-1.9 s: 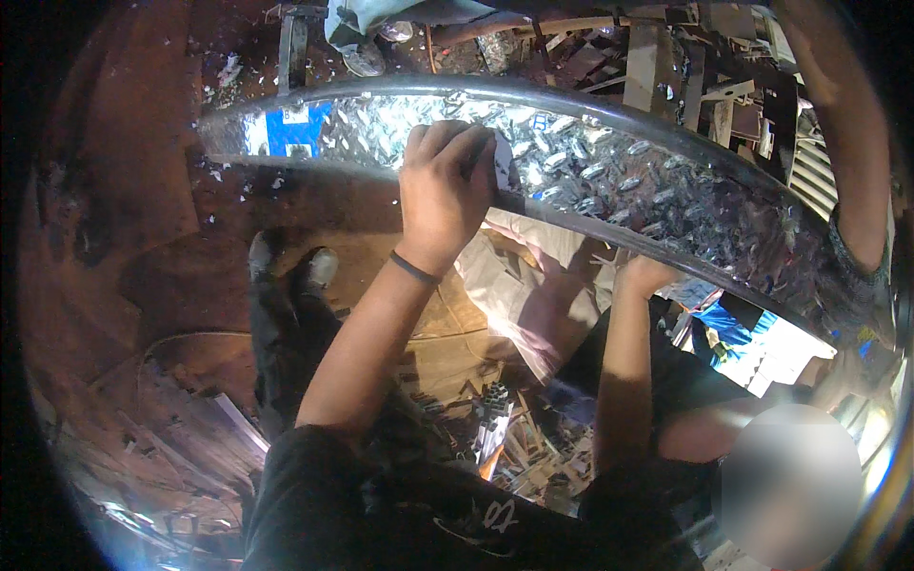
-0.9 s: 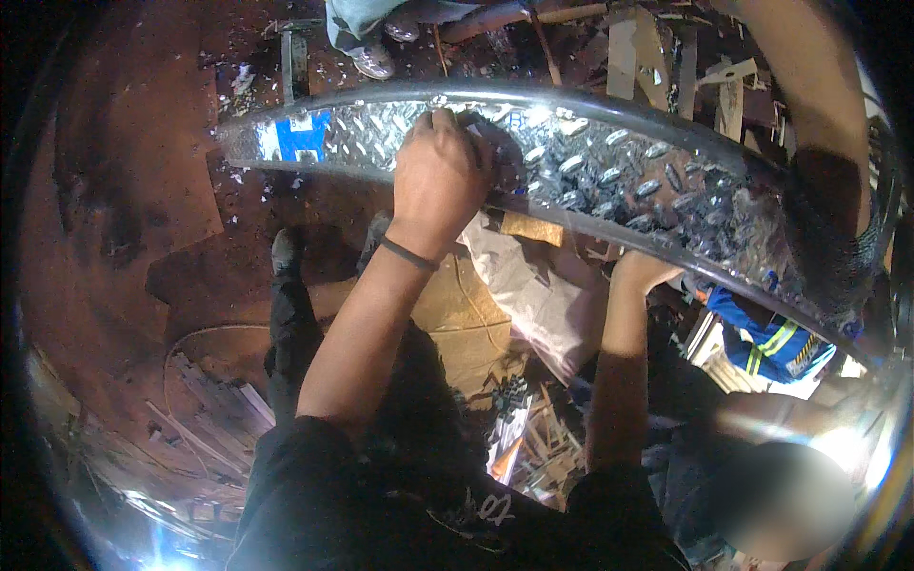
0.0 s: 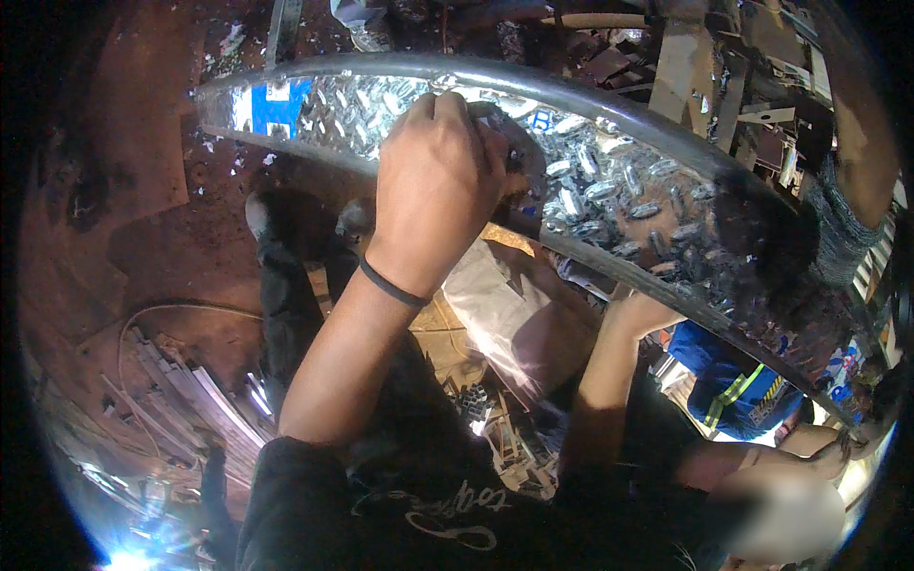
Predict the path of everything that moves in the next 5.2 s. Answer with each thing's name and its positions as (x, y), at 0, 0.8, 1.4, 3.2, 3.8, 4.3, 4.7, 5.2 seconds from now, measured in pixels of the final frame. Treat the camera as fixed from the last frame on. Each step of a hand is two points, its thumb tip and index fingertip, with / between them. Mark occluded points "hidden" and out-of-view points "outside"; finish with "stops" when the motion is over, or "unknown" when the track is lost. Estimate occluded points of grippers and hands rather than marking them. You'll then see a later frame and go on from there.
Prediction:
small metal scraper blade: hidden hidden hidden (466, 142) (451, 162) (439, 177) (449, 175) (461, 173)
left hand: (481, 123)/(463, 129) (476, 159)/(480, 127) (479, 148)/(477, 125) (468, 152)/(464, 137) (486, 136)/(466, 126) (435, 199)/(425, 187) (485, 238)/(462, 165) (463, 228)/(492, 185)
right hand: (652, 254)/(690, 259) (657, 242)/(700, 239) (666, 250)/(703, 243) (681, 266)/(696, 252) (685, 263)/(694, 246) (672, 260)/(686, 248) (662, 242)/(687, 234) (662, 253)/(680, 241)

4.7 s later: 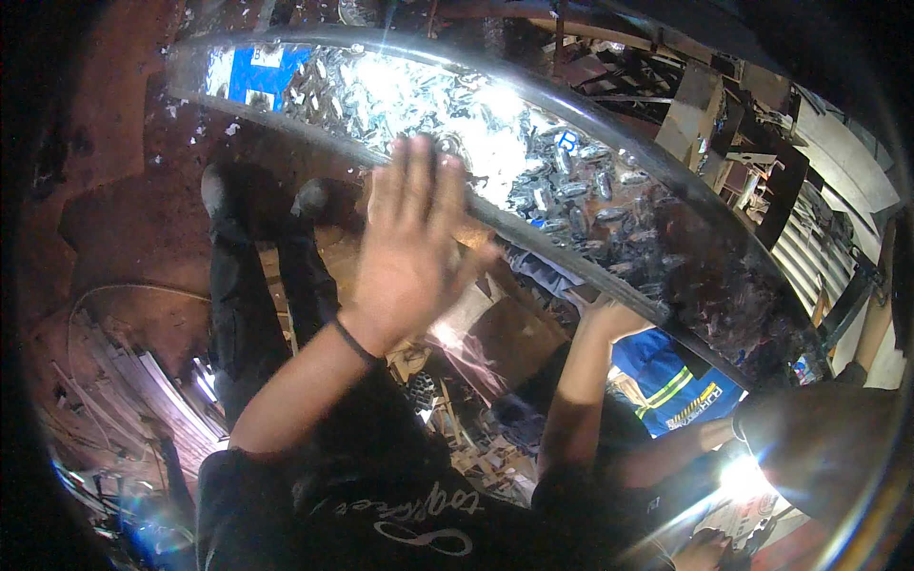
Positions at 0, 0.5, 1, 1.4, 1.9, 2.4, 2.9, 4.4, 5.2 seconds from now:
small metal scraper blade: (457, 175) (468, 174) (486, 167) hidden hidden hidden hidden hidden hidden
left hand: (479, 240)/(469, 165) (460, 228)/(502, 192) (483, 223)/(520, 211) (480, 218)/(513, 212) (497, 205)/(521, 195) (500, 203)/(545, 202) (476, 218)/(524, 211) (506, 215)/(503, 212) (502, 201)/(502, 192)
right hand: (632, 256)/(655, 250) (629, 265)/(647, 255) (640, 258)/(643, 259) (644, 248)/(649, 243) (657, 249)/(662, 244) stops

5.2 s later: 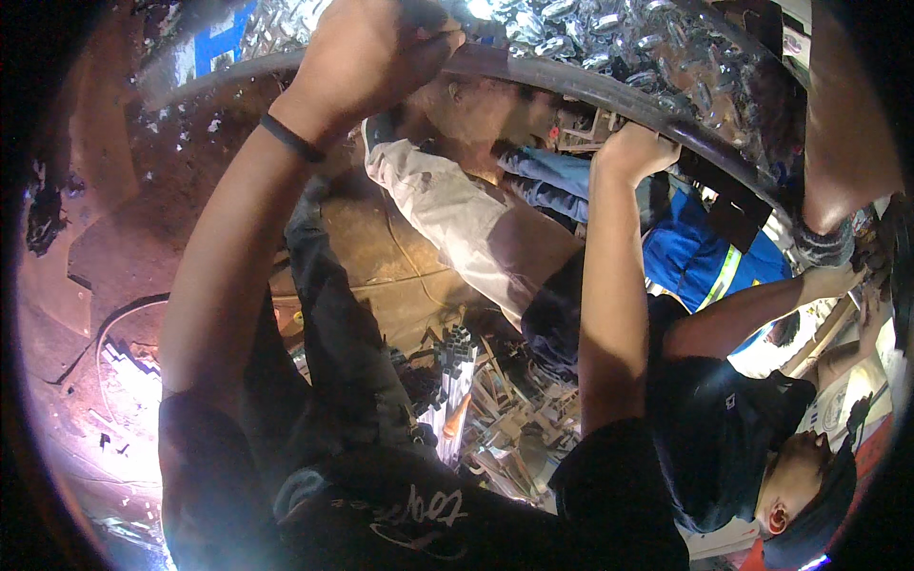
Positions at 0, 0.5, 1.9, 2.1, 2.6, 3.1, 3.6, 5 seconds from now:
left hand: (447, 31)/(445, 24) (440, 48)/(448, 36) (447, 74)/(468, 45) (453, 71)/(459, 50) (461, 49)/(464, 38) (458, 51)/(466, 37) (457, 46)/(460, 36) (407, 71)/(381, 58)
right hand: (656, 96)/(658, 93) (653, 96)/(653, 93) (655, 101)/(654, 97) (655, 103)/(652, 100) (651, 105)/(645, 99) (643, 97)/(642, 96) stops

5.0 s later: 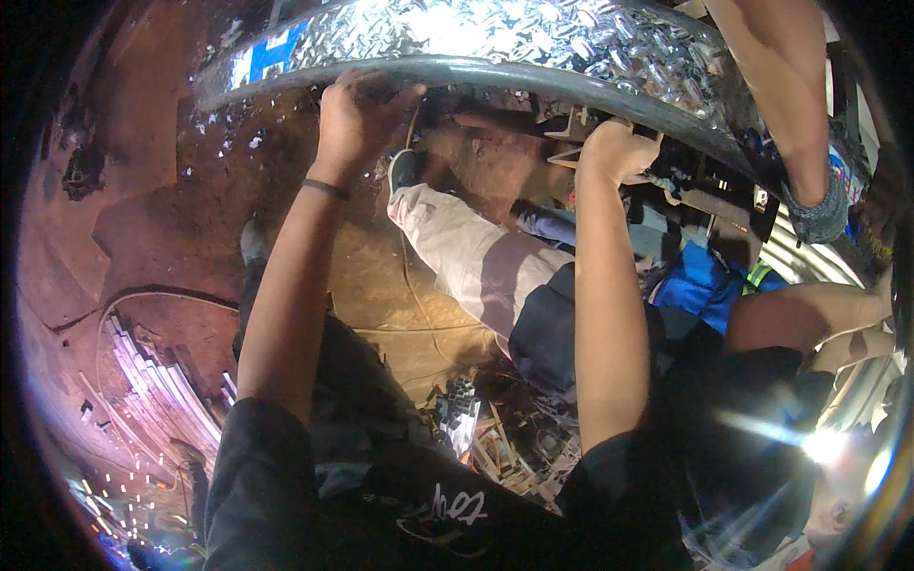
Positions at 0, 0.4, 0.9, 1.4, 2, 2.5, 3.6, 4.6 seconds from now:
left hand: (411, 84)/(393, 75) (419, 44)/(411, 33) (411, 40)/(396, 33) (406, 58)/(442, 36) (419, 56)/(415, 43) (435, 45)/(400, 51) (416, 77)/(418, 34) (414, 44)/(400, 33)
right hand: (624, 111)/(648, 109) (621, 117)/(647, 116) (622, 113)/(644, 107) (623, 109)/(639, 109) (628, 109)/(637, 111) (607, 104)/(619, 110) (608, 107)/(616, 108) (599, 106)/(614, 109)

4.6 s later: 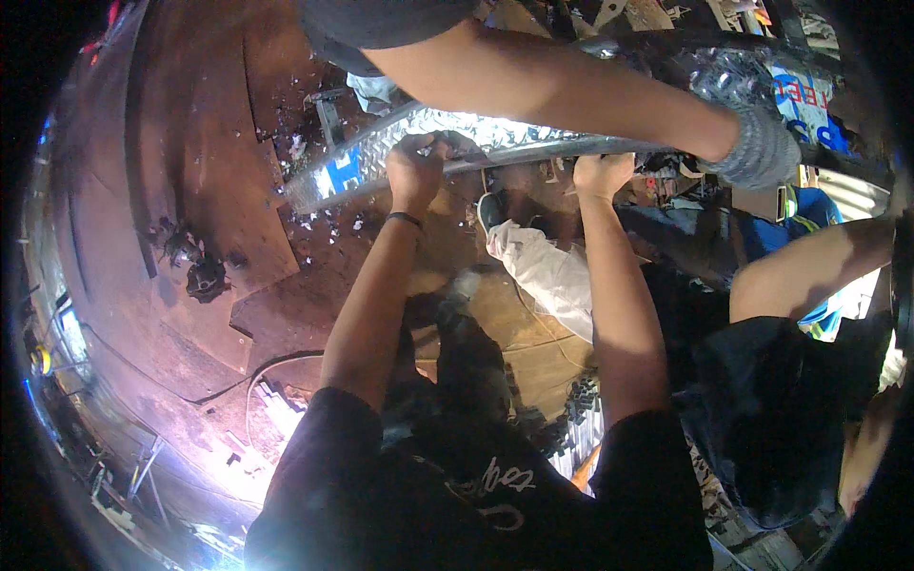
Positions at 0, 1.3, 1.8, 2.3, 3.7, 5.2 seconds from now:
small metal scraper blade: (426, 150) (440, 150) (442, 133) (436, 136) (428, 148) (439, 150)

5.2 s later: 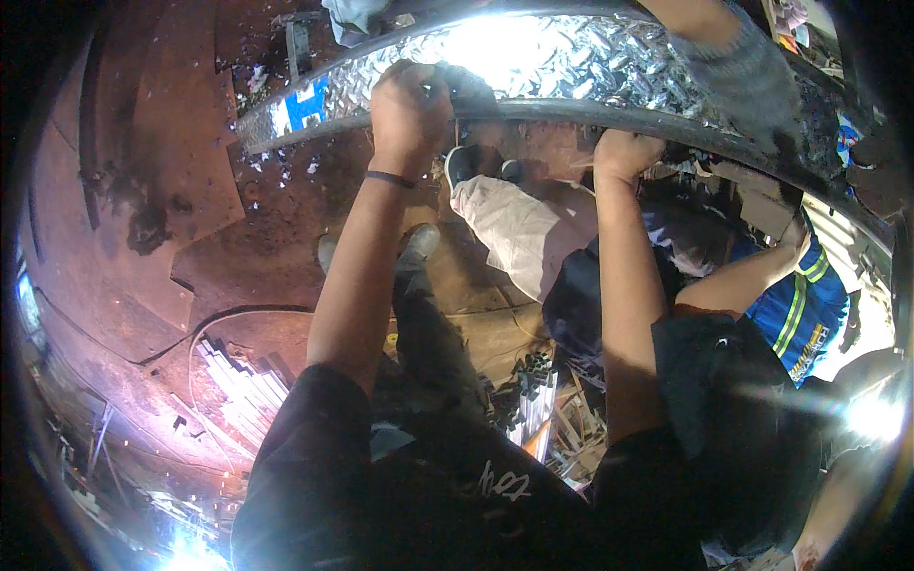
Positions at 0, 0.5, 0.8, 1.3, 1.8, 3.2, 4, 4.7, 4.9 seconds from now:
small metal scraper blade: (427, 89) (418, 88) (412, 88) (416, 88) (421, 88) (406, 83) (372, 104) hidden hidden
left hand: (442, 79)/(431, 73) (443, 77)/(430, 73) (430, 76)/(430, 67) (437, 76)/(427, 66) (433, 84)/(426, 62) (425, 73)/(419, 57) (392, 85)/(383, 85) (430, 70)/(417, 65) (424, 68)/(415, 69)

